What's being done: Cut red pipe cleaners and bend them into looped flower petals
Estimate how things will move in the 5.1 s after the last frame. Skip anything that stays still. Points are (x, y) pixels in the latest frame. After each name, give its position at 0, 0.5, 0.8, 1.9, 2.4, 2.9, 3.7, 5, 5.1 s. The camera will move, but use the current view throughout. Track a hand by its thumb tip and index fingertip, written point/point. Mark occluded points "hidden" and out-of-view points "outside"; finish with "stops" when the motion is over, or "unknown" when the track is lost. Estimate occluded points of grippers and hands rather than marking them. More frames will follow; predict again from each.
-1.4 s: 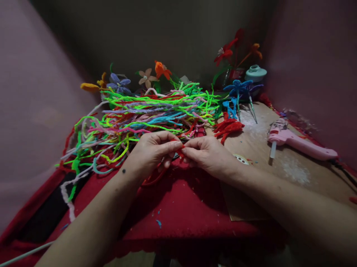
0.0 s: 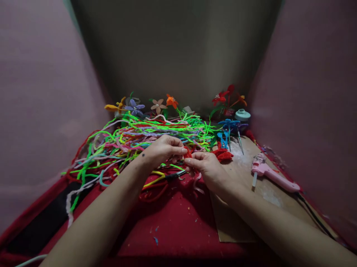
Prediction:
left hand: (190, 151)/(184, 156) (188, 146)/(188, 149) (189, 152)/(190, 155) (191, 156)/(188, 161) (190, 157)/(187, 162) (190, 155)/(186, 159) (191, 158)/(188, 162) (189, 160)/(189, 161) (189, 156)/(187, 158)
right hand: (183, 160)/(189, 165) (183, 159)/(188, 164) (184, 162)/(189, 167) (188, 163)/(188, 164) (187, 164)/(186, 164) (186, 162)/(186, 162) (183, 165)/(185, 166) stops

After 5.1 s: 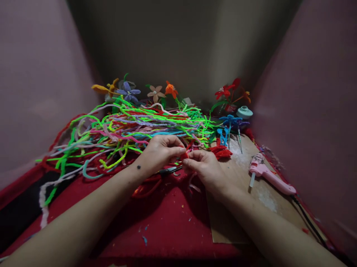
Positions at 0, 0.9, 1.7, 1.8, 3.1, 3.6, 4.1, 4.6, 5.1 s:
red pipe cleaner petal: (184, 156) (184, 157) (194, 145) (196, 144) (199, 148) (200, 149) (208, 143) (199, 146) (196, 144)
left hand: (187, 152)/(186, 153) (188, 149)/(182, 152) (192, 153)/(186, 159) (191, 149)/(187, 156) (190, 162)/(192, 162) (193, 163)/(193, 166) (196, 160)/(194, 163) (192, 153)/(189, 155) (192, 153)/(187, 155)
right hand: (183, 161)/(186, 166) (183, 157)/(183, 160) (188, 153)/(191, 153) (190, 152)/(191, 150) (189, 151)/(189, 154) (190, 151)/(192, 155) (199, 141)/(202, 149) (190, 150)/(189, 152) (189, 151)/(190, 156)

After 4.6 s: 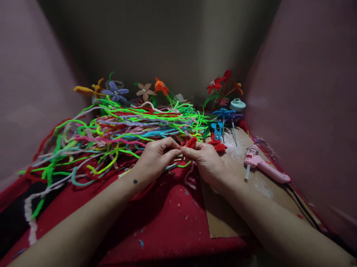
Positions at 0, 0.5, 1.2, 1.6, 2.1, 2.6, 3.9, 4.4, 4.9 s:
red pipe cleaner petal: (191, 143) (187, 141) (181, 146) (181, 146) (176, 145) (179, 148) (176, 148) (177, 147) (177, 145)
right hand: (181, 148)/(181, 150) (180, 149)/(182, 154) (179, 157)/(181, 163) (176, 156)/(175, 162) (179, 153)/(179, 159) (173, 159)/(179, 168) (178, 157)/(177, 163) (179, 153)/(180, 155) (182, 152)/(179, 156)

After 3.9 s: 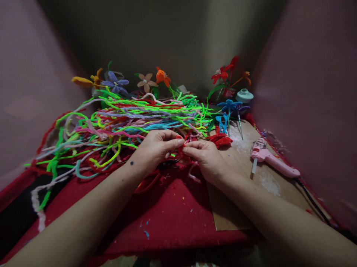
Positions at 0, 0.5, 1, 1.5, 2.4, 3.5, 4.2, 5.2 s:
left hand: (188, 143)/(185, 144) (187, 144)/(183, 147) (187, 140)/(183, 146) (188, 143)/(181, 152) (188, 146)/(185, 150) (188, 142)/(184, 148) (186, 142)/(184, 145) (184, 141)/(180, 145)
right hand: (183, 150)/(182, 156) (183, 146)/(184, 147) (186, 145)/(183, 149) (185, 148)/(184, 151) (185, 151)/(184, 152) (179, 152)/(182, 158) (178, 153)/(182, 160) (176, 155)/(188, 163)

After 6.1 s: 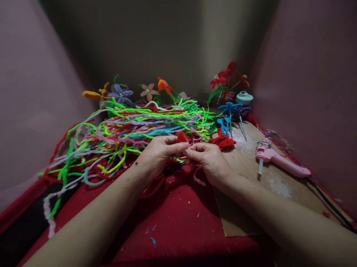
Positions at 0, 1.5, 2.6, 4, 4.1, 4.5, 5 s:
red pipe cleaner petal: (182, 138) (189, 141) (195, 140) (195, 142) (195, 143) (198, 143) (198, 140)
left hand: (190, 147)/(190, 148) (188, 150)/(186, 149) (196, 153)/(192, 151) (190, 153)/(187, 157) (190, 155)/(188, 159) (187, 149)/(186, 152) (190, 152)/(191, 159)
right hand: (183, 151)/(188, 157) (186, 149)/(187, 152) (190, 147)/(192, 150) (189, 147)/(187, 151) (190, 147)/(187, 151) (190, 147)/(194, 151) (191, 144)/(192, 148)

